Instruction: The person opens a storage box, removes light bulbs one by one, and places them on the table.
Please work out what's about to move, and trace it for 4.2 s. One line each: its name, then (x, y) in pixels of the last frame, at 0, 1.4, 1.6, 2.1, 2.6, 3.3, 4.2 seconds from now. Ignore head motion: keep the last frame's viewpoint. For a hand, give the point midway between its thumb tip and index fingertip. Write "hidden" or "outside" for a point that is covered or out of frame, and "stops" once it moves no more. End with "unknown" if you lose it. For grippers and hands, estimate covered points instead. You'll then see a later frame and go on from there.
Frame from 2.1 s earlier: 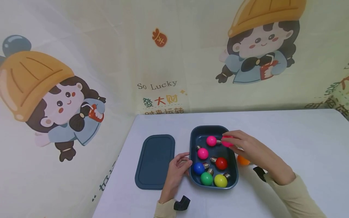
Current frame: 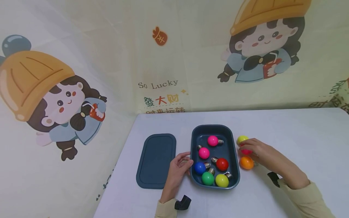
right hand: (245, 158) (245, 156) (242, 154) (238, 150) (229, 146) (219, 143) (212, 144)

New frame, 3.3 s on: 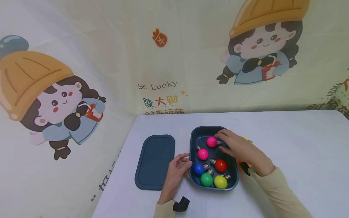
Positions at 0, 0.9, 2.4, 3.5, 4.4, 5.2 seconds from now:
pink light bulb: (212, 142) (211, 143) (212, 141) (227, 137) (237, 133) (239, 132)
right hand: (218, 145) (211, 145) (210, 145) (226, 142) (236, 138) (239, 136)

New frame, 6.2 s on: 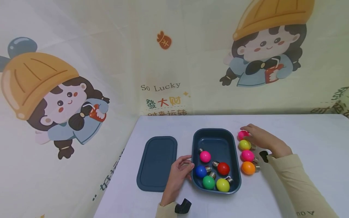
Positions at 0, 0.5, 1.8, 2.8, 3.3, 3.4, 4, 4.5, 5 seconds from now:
pink light bulb: (205, 157) (205, 157) (205, 157) (205, 157) (205, 157) (204, 157) (204, 156) (205, 155) (210, 151)
right hand: (242, 137) (242, 137) (223, 143) (206, 153) (203, 157) (202, 159) (200, 159) (203, 159) (206, 155)

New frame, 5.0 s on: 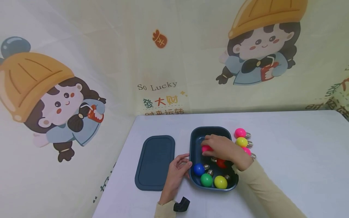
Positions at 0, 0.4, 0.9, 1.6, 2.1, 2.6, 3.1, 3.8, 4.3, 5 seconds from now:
pink light bulb: (207, 150) (215, 147) (228, 144) (248, 141) (258, 137) (261, 137) stops
right hand: (203, 153) (212, 151) (224, 149) (245, 142) (256, 139) (259, 138) (260, 137) (249, 136) (236, 144) (225, 156)

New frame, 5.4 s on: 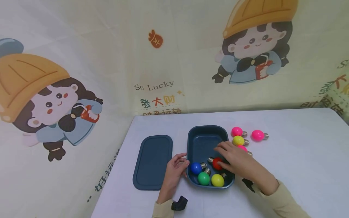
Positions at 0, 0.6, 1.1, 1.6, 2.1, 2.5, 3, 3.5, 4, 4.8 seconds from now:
red light bulb: (218, 163) (217, 164) (214, 163) (214, 160) (220, 157) (225, 154) (233, 152) (244, 150) (253, 148) (260, 148)
right hand: (218, 160) (215, 166) (214, 168) (214, 166) (221, 163) (226, 161) (235, 160) (245, 157) (253, 155) (260, 155)

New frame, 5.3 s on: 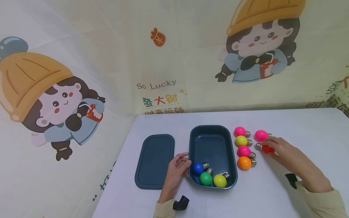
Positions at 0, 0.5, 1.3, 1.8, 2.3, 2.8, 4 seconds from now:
right hand: (268, 154) (268, 154) (255, 153) (242, 155) (228, 154) (215, 157) (198, 169)

